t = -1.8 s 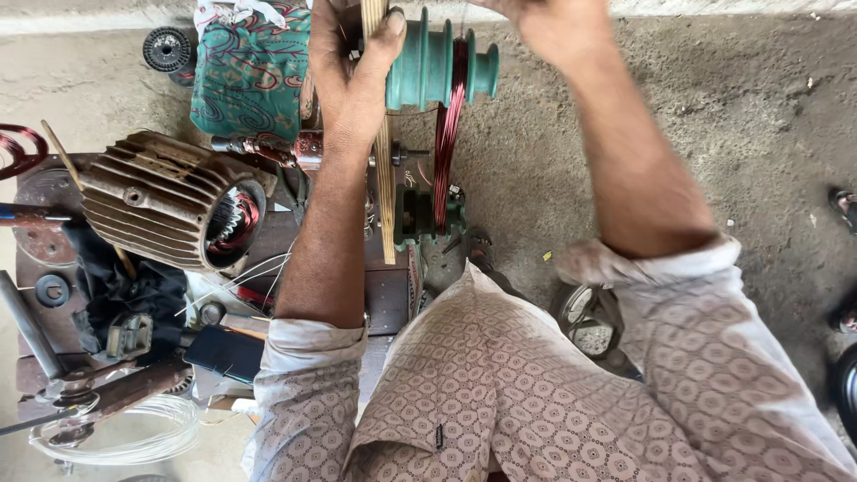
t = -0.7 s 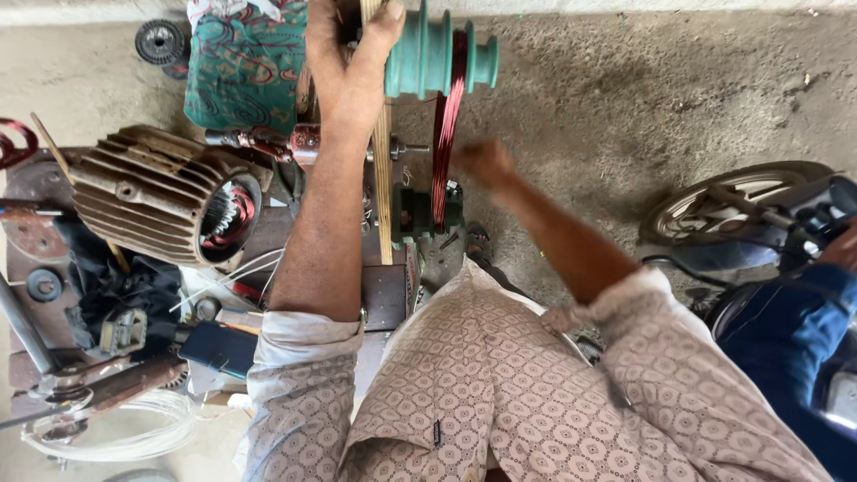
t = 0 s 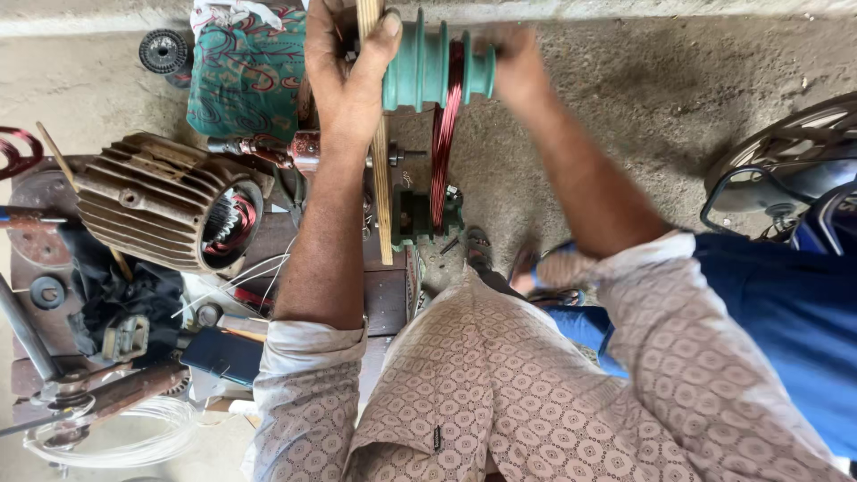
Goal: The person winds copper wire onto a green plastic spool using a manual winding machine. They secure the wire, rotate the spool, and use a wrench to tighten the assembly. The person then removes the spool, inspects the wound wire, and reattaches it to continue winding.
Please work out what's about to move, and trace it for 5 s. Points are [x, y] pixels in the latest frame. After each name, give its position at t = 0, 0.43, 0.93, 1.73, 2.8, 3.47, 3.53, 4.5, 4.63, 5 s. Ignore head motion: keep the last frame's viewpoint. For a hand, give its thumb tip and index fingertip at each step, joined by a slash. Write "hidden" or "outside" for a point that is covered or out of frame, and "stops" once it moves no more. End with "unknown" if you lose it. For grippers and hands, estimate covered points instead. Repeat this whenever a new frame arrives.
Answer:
left hand: [392, 27]/[368, 4] [398, 29]/[377, 12] [397, 25]/[377, 7] [393, 24]/[369, 3] [385, 29]/[366, 7] [386, 31]/[369, 17] [385, 29]/[366, 11] [387, 31]/[366, 5] [386, 32]/[367, 11] [385, 45]/[372, 44]
right hand: [468, 60]/[466, 52] [442, 278]/[454, 280] [458, 133]/[459, 143] [477, 32]/[466, 33] [456, 40]/[463, 23] [460, 216]/[471, 213] [474, 147]/[497, 152] unknown

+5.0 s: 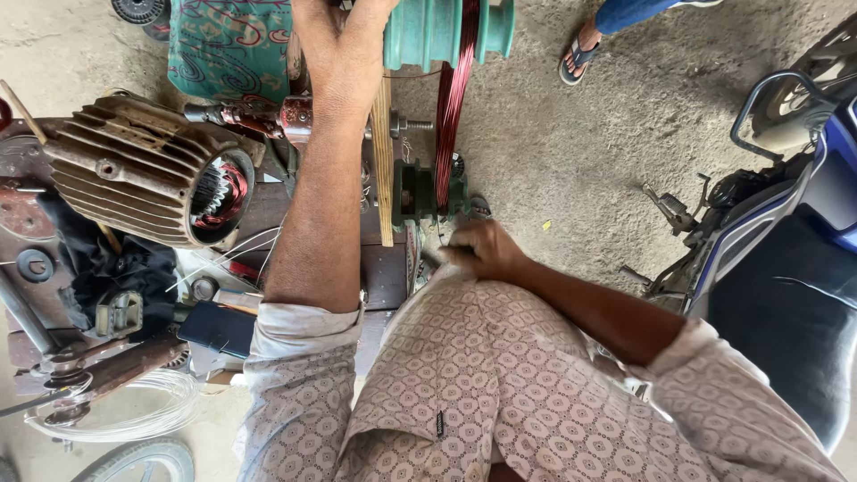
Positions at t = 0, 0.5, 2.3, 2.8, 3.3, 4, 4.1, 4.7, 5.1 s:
right hand: [443, 238]/[455, 244] outside unknown

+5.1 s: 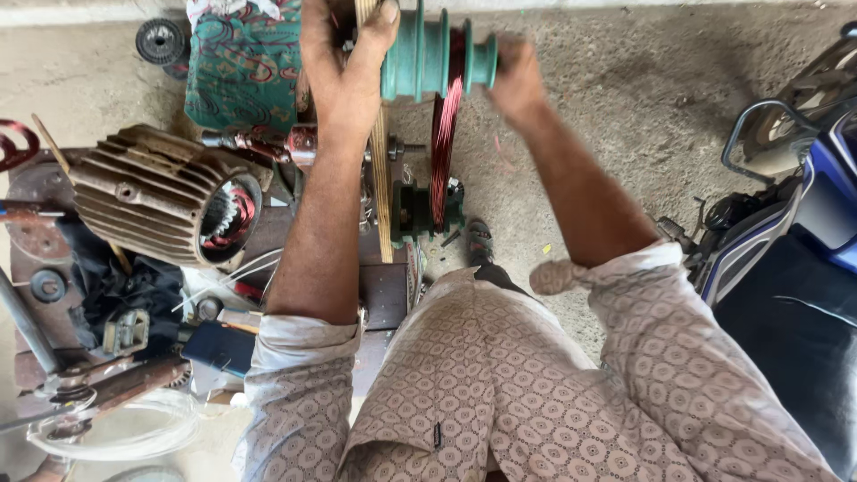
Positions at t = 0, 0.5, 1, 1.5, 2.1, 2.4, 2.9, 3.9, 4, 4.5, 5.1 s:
green stepped spool on wooden board: [430, 55] [431, 57] [412, 80] [412, 80] [412, 80] [412, 80] [417, 92] [367, 135] [370, 131] [384, 125] [387, 124]
copper wire coil: [445, 123] [447, 125] [434, 129] [426, 121] [429, 112] [449, 107] [448, 109] [375, 158] [378, 154] [396, 129] [399, 128]
left hand: [387, 17]/outside [387, 21]/[363, 1] [433, 183]/[396, 156] [443, 143]/[406, 135] [432, 143]/[419, 142] [445, 141]/[439, 138] [444, 146]/[435, 142] [439, 163]/[404, 170] [449, 207]/[403, 203] [431, 164]/[390, 160] [419, 167]/[384, 157]
right hand: [464, 60]/[466, 68] [453, 228]/[456, 233] [439, 211]/[439, 217] [442, 193]/[446, 197] [438, 182]/[444, 187] [442, 150]/[429, 136] [447, 70]/[413, 88] [390, 121]/[371, 139] [393, 119]/[370, 134] [399, 107]/[378, 122] [403, 104]/[377, 113]

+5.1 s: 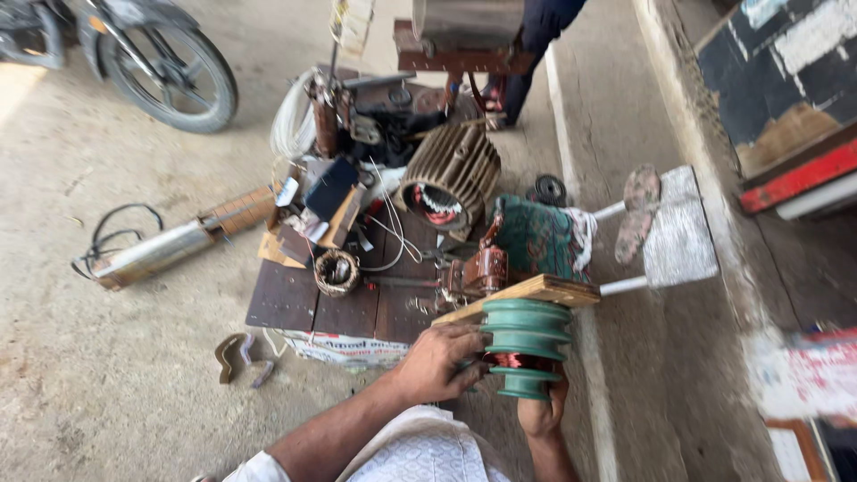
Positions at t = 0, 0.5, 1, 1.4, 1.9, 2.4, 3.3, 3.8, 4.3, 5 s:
green stepped spool on wooden board: [525, 344] [499, 328] [501, 320] [505, 324] [511, 318] [522, 311] [523, 308] [516, 335] [507, 333] [508, 309]
copper wire coil: [514, 360] [482, 335] [483, 327] [484, 330] [498, 325] [511, 318] [511, 317] [502, 353] [487, 351] [489, 316]
left hand: [484, 372]/[494, 342] [467, 355]/[443, 346] [473, 347]/[466, 361] [468, 376]/[447, 341] [473, 347]/[473, 314] [485, 355]/[481, 321] [416, 332]/[397, 320] [402, 343]/[377, 332] [397, 330]/[385, 304] [436, 381]/[432, 376]
right hand: [533, 367]/[524, 344] [513, 357]/[496, 335] [512, 346]/[494, 329] [514, 350]/[495, 330] [521, 344]/[505, 325] [533, 331]/[522, 313] [531, 332]/[520, 321] [528, 357]/[517, 335] [518, 362]/[502, 349] [509, 333]/[499, 325]

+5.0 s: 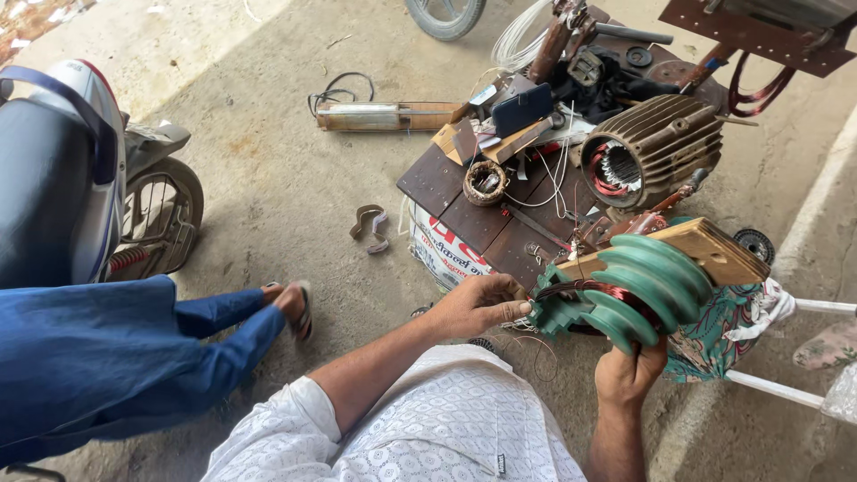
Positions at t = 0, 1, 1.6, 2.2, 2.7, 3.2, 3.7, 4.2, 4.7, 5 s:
green stepped spool on wooden board: [643, 289] [612, 297] [568, 267] [567, 262] [555, 265] [541, 269] [529, 292] [532, 291] [535, 283] [556, 286]
copper wire coil: [613, 293] [589, 310] [551, 282] [548, 275] [537, 277] [529, 290] [517, 307] [520, 307] [521, 299] [541, 300]
steel open-ended wrench: hidden hidden hidden hidden hidden hidden [569, 233] [574, 241] [585, 246] [598, 244]
left hand: [526, 311]/[523, 310] [544, 365]/[557, 315] [558, 343]/[556, 306] [580, 305]/[576, 273] [580, 305]/[572, 284] [575, 299]/[552, 281] [556, 314]/[541, 298] [565, 315]/[546, 298] [576, 315]/[550, 296] [601, 321]/[568, 292]
right hand: [625, 320]/[618, 309] [592, 375]/[629, 357] [594, 404]/[599, 388] [616, 430]/[618, 420] [608, 396]/[608, 390] [608, 296]/[611, 276] [585, 286]/[578, 261] [587, 262]/[597, 250] [587, 252]/[597, 233] [604, 238]/[613, 236]

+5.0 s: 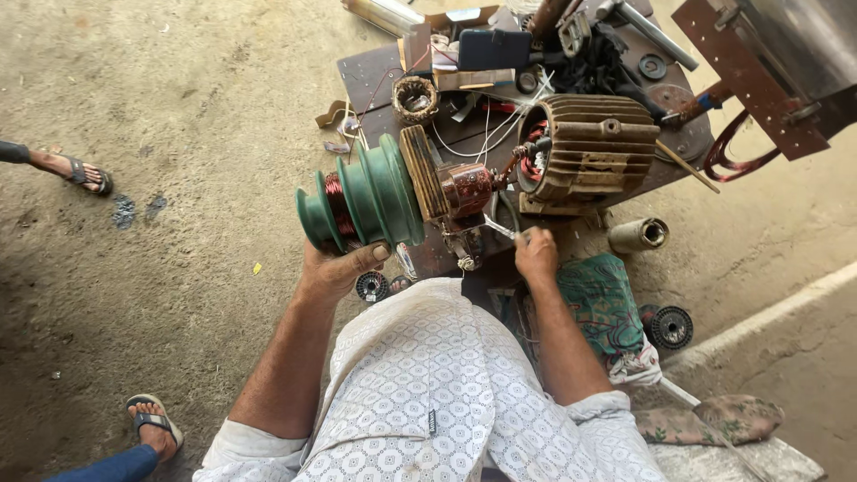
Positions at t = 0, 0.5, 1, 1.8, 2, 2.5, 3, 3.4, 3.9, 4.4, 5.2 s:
green stepped spool on wooden board: [362, 198] [360, 203] [361, 207] [351, 182] [352, 181] [356, 187] [356, 189] [347, 183] [340, 185] [355, 194] [374, 186]
copper wire coil: [337, 202] [335, 208] [337, 215] [329, 188] [332, 188] [335, 194] [336, 195] [324, 189] [317, 192] [332, 201] [351, 193]
steel open-ended wrench: [505, 230] [540, 198] [468, 193] [451, 204] [468, 201] [508, 186] [482, 208] [454, 208] [511, 224] [468, 183] [498, 196]
left hand: [383, 252]/[377, 215] [381, 255]/[366, 208] [382, 257]/[373, 219] [370, 212]/[366, 198] [370, 213]/[367, 200] [377, 223]/[370, 200] [379, 226]/[372, 207] [367, 217]/[363, 192] [358, 222]/[358, 205] [378, 234]/[370, 201] [386, 215]/[376, 182]
right hand: [515, 228]/[525, 231] [594, 201]/[615, 184] [483, 184]/[482, 160] [450, 225]/[459, 223] [470, 225]/[478, 226] [543, 192]/[562, 171] [498, 226]/[508, 228] [452, 216]/[472, 222] [534, 235]/[550, 227] [483, 203]/[503, 186] [497, 216]/[508, 206]

